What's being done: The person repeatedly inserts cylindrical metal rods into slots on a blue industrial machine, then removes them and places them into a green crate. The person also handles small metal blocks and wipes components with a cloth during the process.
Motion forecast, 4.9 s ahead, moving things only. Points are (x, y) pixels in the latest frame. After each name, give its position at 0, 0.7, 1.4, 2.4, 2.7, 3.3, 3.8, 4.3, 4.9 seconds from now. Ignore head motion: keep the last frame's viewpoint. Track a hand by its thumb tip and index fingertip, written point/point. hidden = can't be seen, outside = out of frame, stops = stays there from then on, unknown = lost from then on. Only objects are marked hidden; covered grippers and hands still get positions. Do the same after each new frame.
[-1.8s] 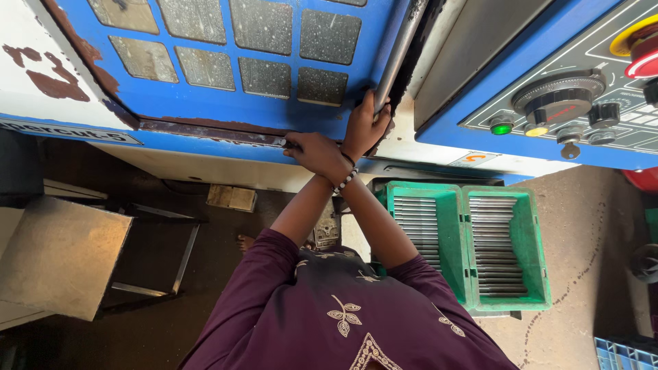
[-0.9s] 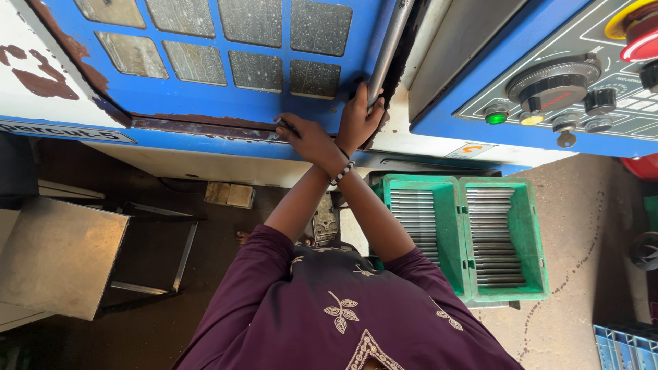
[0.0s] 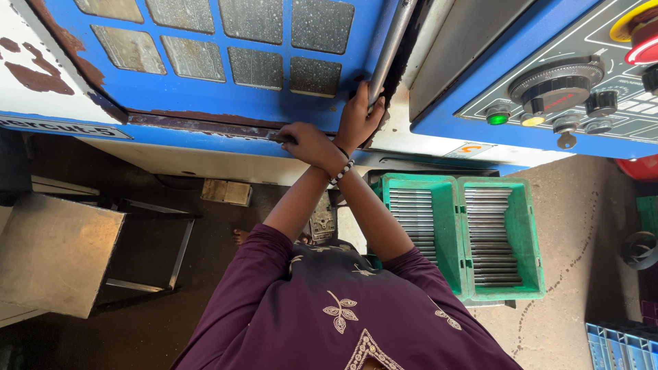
blue sliding machine door with windows: (245, 49) (245, 50) (245, 50) (244, 51) (244, 52) (243, 58) (245, 70) (249, 77) (250, 77)
dull steel rod: (280, 138) (281, 143) (279, 145) (279, 146) (279, 146) (278, 152) (281, 156) (282, 154) (287, 161)
right hand: (283, 147)/(281, 135) (288, 147)/(282, 142) (280, 155)/(273, 141) (283, 153)/(274, 142) (281, 154)/(273, 142) (282, 158)/(269, 150) (285, 163)/(273, 157) (284, 162)/(274, 152) (292, 166)/(281, 159)

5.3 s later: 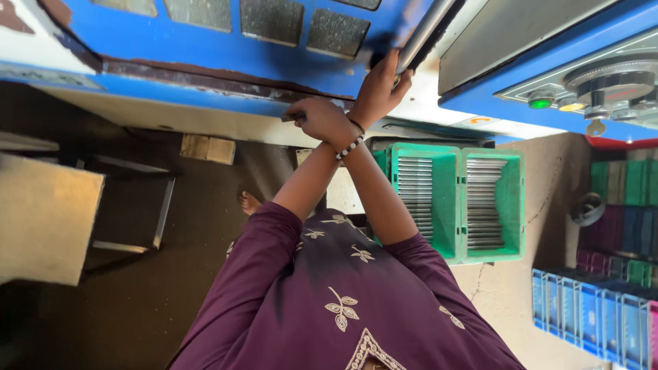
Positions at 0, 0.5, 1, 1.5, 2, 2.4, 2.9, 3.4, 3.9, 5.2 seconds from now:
blue sliding machine door with windows: (262, 23) (238, 51) (221, 57) (222, 57) (221, 55) (224, 54) (223, 54) (222, 52) (224, 50) (238, 41)
dull steel rod: (294, 116) (295, 99) (286, 90) (284, 88) (283, 85) (276, 81) (274, 83) (290, 75) (282, 81) (315, 67)
left hand: (411, 73)/(403, 53) (408, 84)/(408, 56) (409, 84)/(403, 48) (407, 83)/(400, 47) (409, 85)/(405, 50) (408, 90)/(406, 54) (407, 87)/(406, 52) (407, 89)/(405, 51) (404, 88)/(406, 57) (387, 83)/(376, 60)
right hand: (297, 123)/(287, 114) (289, 101)/(288, 65) (288, 97)/(298, 47) (287, 96)/(297, 43) (290, 93)/(289, 44) (279, 89)/(277, 36) (271, 93)/(261, 36) (288, 80)/(290, 43) (280, 90)/(267, 38) (340, 44)/(329, 45)

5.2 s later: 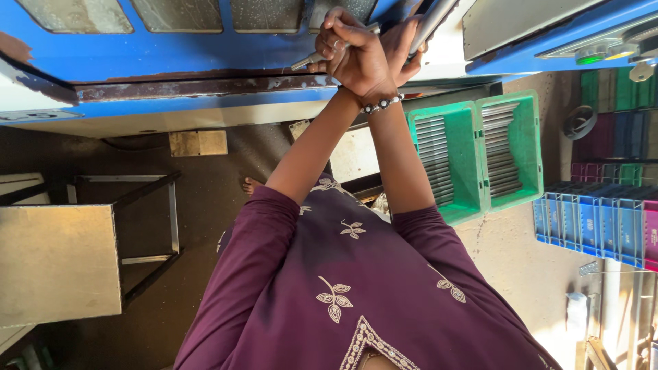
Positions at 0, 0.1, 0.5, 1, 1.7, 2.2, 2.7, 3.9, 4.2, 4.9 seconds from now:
blue sliding machine door with windows: (221, 29) (223, 29) (222, 23) (218, 17) (221, 38) (200, 38) (148, 26) outside outside outside
dull steel rod: (327, 52) (329, 52) (345, 27) (354, 10) (351, 25) (337, 33) (256, 60) (183, 78) (197, 95) outside
left hand: (395, 46)/(380, 21) (355, 35)/(348, 30) (328, 22)/(336, 26) (413, 29)/outside (424, 55)/(414, 10) (406, 52)/(396, 12) (352, 49)/(340, 28) (258, 44)/(243, 36) (164, 42)/(148, 35) (94, 35)/(84, 32)
right hand: (352, 21)/(340, 24) (373, 17)/(359, 15) (416, 51)/(405, 23) (396, 5)/outside (368, 12)/(382, 8) (340, 25)/(367, 12) (230, 51)/(225, 36) (143, 83)/(132, 88) (163, 111)/(156, 128) outside

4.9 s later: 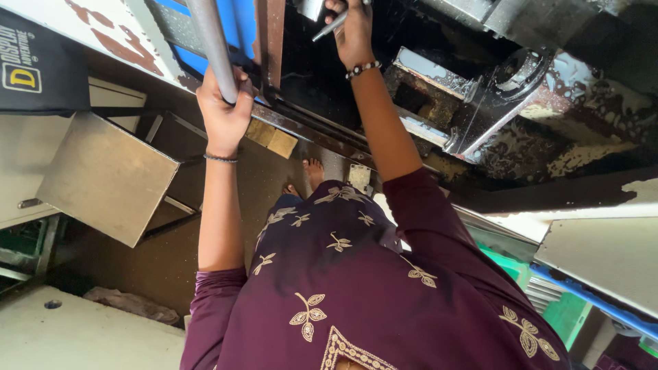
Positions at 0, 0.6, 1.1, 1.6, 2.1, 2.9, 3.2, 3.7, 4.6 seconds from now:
blue sliding machine door with windows: (211, 29) (210, 22) (208, 25) (204, 22) (208, 18) (214, 43) (216, 60) (241, 90) (288, 146)
dull steel rod: (333, 25) (350, 28) (339, 20) (366, 25) hidden hidden hidden hidden hidden
shiny machined steel rod: hidden (376, 2) outside outside (366, 7) (361, 21) (369, 130) (554, 314) (405, 294)
left hand: (246, 81)/(240, 77) (243, 81)/(239, 78) (244, 81)/(238, 77) (243, 83)/(236, 79) (242, 84)/(236, 81) (243, 81)/(239, 74) (247, 77)/(239, 72) (231, 57)/(236, 52) (356, 131)/(347, 106)
right hand: outside outside outside outside (353, 3)/outside (342, 20)/(350, 0) (367, 122)/(374, 105) (539, 316)/(558, 304) (401, 299)/(404, 288)

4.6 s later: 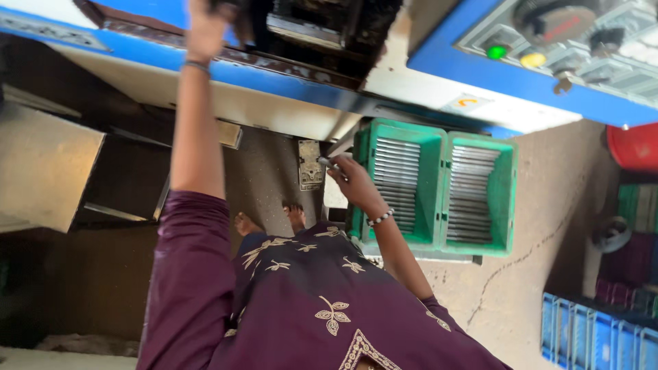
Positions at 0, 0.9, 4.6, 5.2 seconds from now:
blue sliding machine door with windows: (164, 12) outside hidden hidden
shiny machined steel rod: (333, 168) hidden hidden outside
left hand: (233, 2)/outside outside outside outside
right hand: (329, 172)/(331, 163) (249, 240)/(251, 220) unknown

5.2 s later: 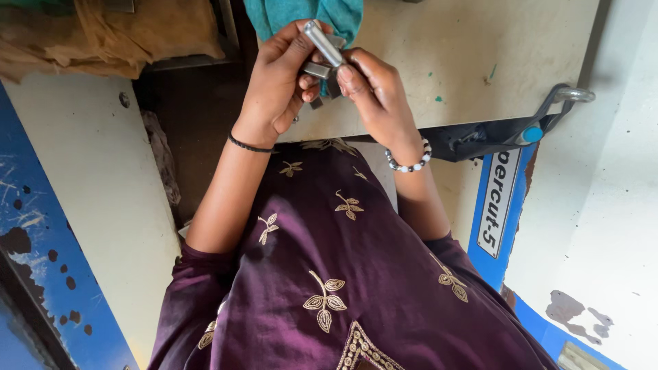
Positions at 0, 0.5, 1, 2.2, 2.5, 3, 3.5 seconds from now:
shiny machined steel rod: (326, 47) (334, 71) (325, 70) (361, 57) (352, 90) (338, 96) (338, 98)
small slotted metal gauge block: (323, 62) (326, 85) (330, 81) (337, 28) hidden hidden hidden
square notched metal gauge plate: (324, 95) hidden hidden (322, 90) (307, 78) (325, 87) (332, 89)
left hand: (310, 30)/(327, 29) (323, 41)/(335, 66) (329, 39)/(336, 68) (324, 109)/(299, 52) (313, 77)/(313, 86) (314, 74)/(333, 66) (326, 78)/(342, 61)
right hand: (341, 68)/(341, 78) (351, 84)/(336, 110) (339, 92)/(336, 106) (358, 77)/(356, 78) (351, 102)/(357, 96) (339, 112)/(341, 110) (338, 111)/(337, 107)

